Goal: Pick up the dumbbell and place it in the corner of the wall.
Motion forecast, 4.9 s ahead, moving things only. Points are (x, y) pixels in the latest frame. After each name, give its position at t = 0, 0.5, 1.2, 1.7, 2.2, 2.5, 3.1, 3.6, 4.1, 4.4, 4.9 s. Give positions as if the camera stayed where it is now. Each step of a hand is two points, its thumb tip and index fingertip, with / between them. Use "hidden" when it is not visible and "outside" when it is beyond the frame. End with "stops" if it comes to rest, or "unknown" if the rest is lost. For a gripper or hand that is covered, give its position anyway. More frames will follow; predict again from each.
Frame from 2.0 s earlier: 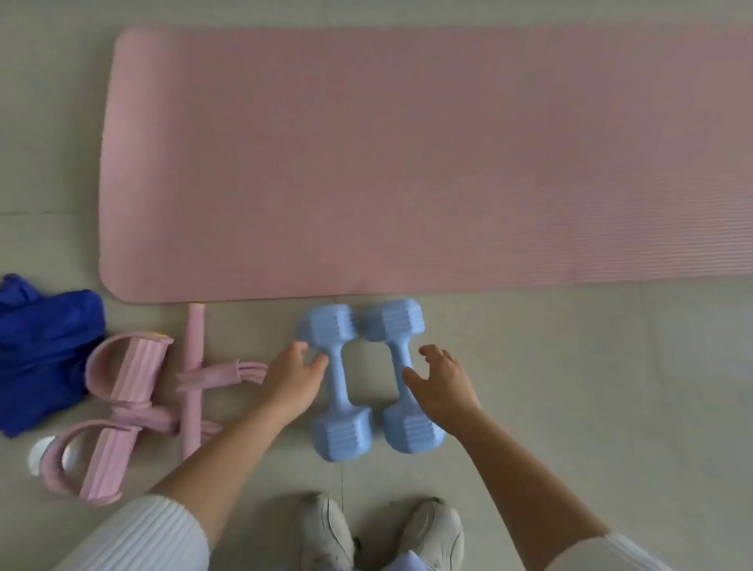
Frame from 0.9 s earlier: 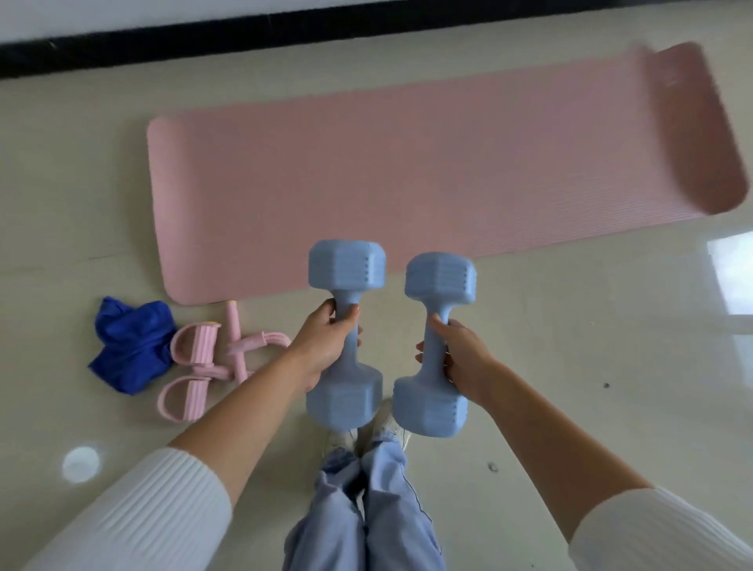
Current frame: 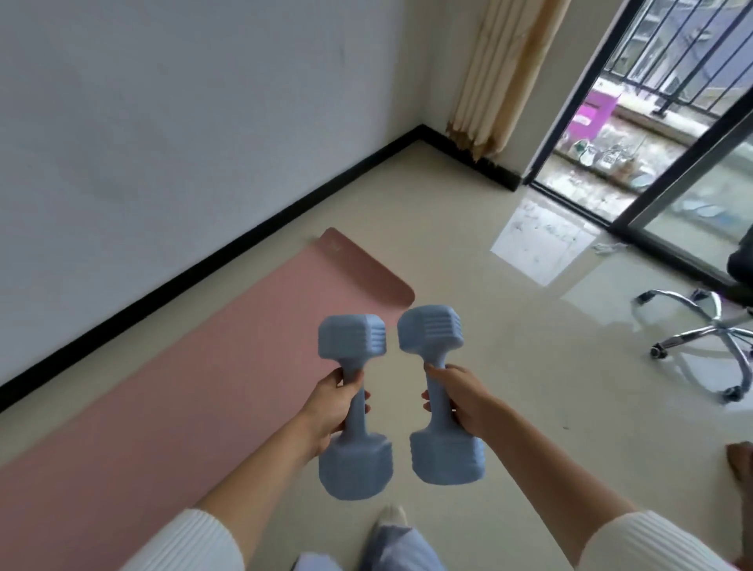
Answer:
light blue dumbbell: (354, 404) (454, 200) (524, 106) (529, 96) (499, 167) (496, 184) (491, 187) stops
light blue dumbbell: (439, 394) (513, 211) (557, 116) (553, 110) (523, 175) (513, 194) (506, 195) (504, 190) stops
left hand: (363, 369)/(367, 380) (465, 179)/(461, 194) (533, 94)/(530, 104) (536, 89)/(534, 95) (505, 163)/(503, 166) (501, 180)/(500, 183) (497, 183)/(497, 186) (495, 180)/(495, 183) (494, 179)/(495, 180) (493, 179)/(493, 181) (496, 167)/(491, 170)
right hand: (424, 367)/(424, 380) (499, 193)/(502, 206) (560, 95)/(550, 114) (554, 96)/(548, 109) (522, 166)/(520, 172) (512, 186)/(511, 192) (505, 187)/(504, 191) (502, 183)/(502, 187) (501, 183)/(501, 186) (501, 182)/(500, 185) (510, 174)/(513, 181)

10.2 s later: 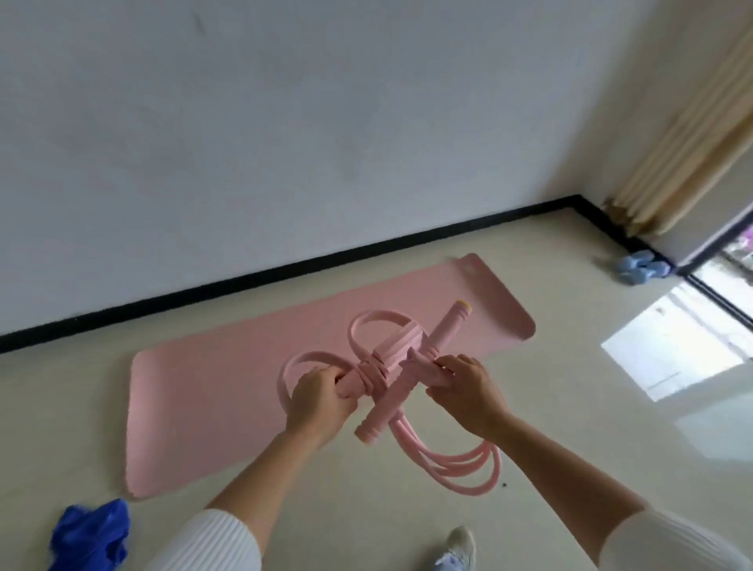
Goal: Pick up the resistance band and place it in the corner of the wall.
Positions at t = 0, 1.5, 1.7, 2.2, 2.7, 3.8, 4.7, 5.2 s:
pink pedal resistance band: (388, 386) (729, 187) (742, 176) (718, 156) (661, 193) (617, 241) (668, 166) (668, 166)
left hand: (349, 390)/(355, 382) (712, 177)/(711, 177) (723, 167)/(722, 167) (702, 146)/(701, 148) (651, 186)/(654, 189) (609, 229)/(609, 233) (653, 161)/(651, 165) (659, 128)/(653, 130)
right hand: (429, 389)/(431, 370) outside outside (744, 160)/(749, 161) (674, 200)/(680, 202) (623, 242)/(629, 245) (667, 167)/(670, 170) (677, 140)/(678, 143)

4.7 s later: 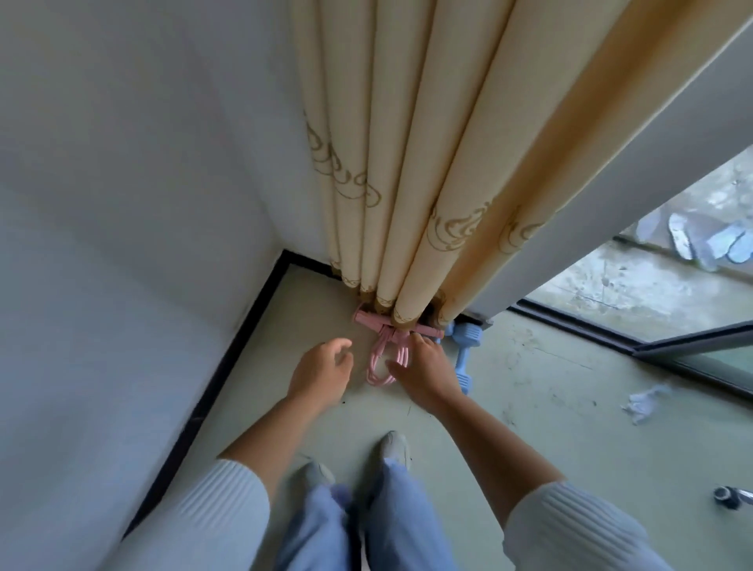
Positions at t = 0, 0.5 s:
left hand: (348, 350)/(349, 339) (263, 521)/(254, 474)
right hand: (390, 358)/(400, 345) (370, 483)/(380, 431)

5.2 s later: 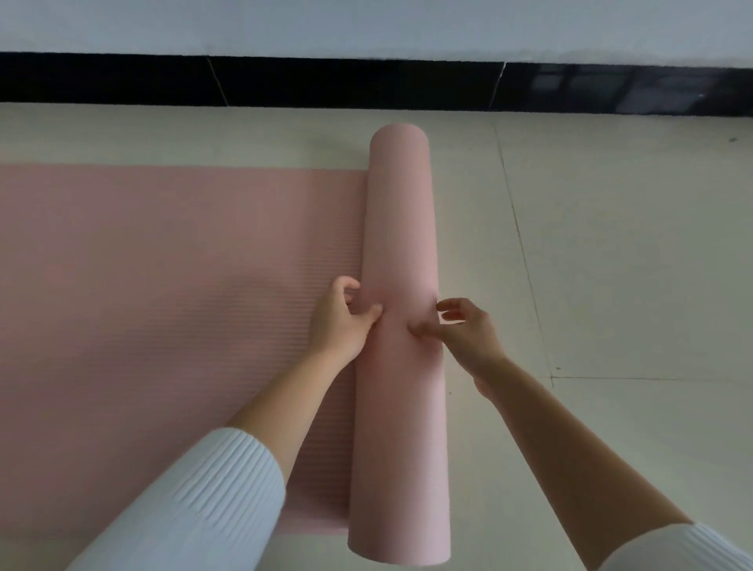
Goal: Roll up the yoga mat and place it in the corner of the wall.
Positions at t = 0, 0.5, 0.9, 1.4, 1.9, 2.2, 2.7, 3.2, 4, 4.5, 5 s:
pink yoga mat: (398, 336) (317, 332) (230, 321) (70, 314) (49, 320) (41, 320) outside outside outside outside outside
left hand: (379, 304)/(362, 286) (280, 306)/(282, 332) (193, 291)/(195, 303) (73, 303)/(90, 278) outside outside outside outside outside outside outside
right hand: (413, 321)/(432, 307) (348, 307)/(353, 292) (219, 293)/(212, 281) (82, 331)/(106, 299) (15, 346)/(22, 320) outside/(35, 295) outside outside outside outside outside

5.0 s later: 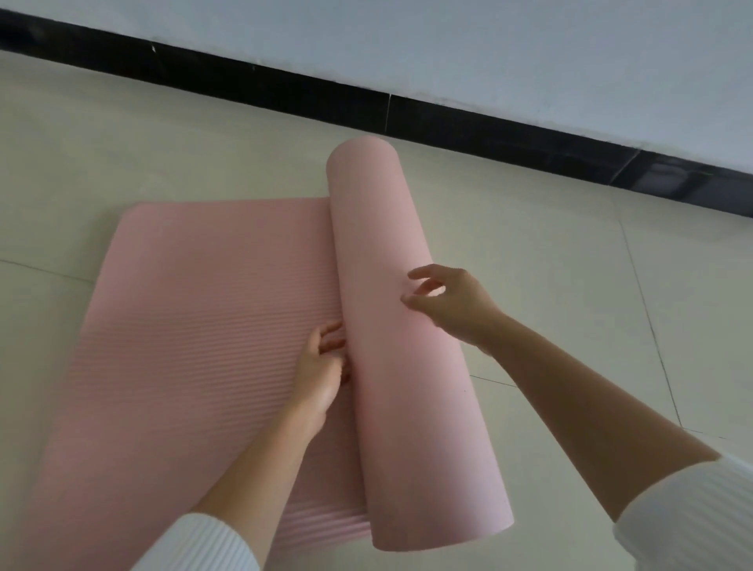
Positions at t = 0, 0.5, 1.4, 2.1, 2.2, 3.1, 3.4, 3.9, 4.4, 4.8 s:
pink yoga mat: (400, 336) (341, 342) (193, 358) (112, 341) (106, 335) (200, 249) (475, 104) outside hidden hidden
left hand: (347, 352)/(346, 326) (304, 348)/(306, 349) (114, 337)/(135, 329) (39, 283)/(37, 324) (64, 283)/outside (166, 241)/(144, 177) (469, 122)/(336, 10) outside/(727, 65) outside unknown
right hand: (404, 296)/(408, 272) (345, 304)/(350, 282) (217, 312)/(220, 297) (151, 270)/(189, 240) (135, 275)/(218, 245) (217, 198)/(264, 185) outside/(543, 15) outside unknown

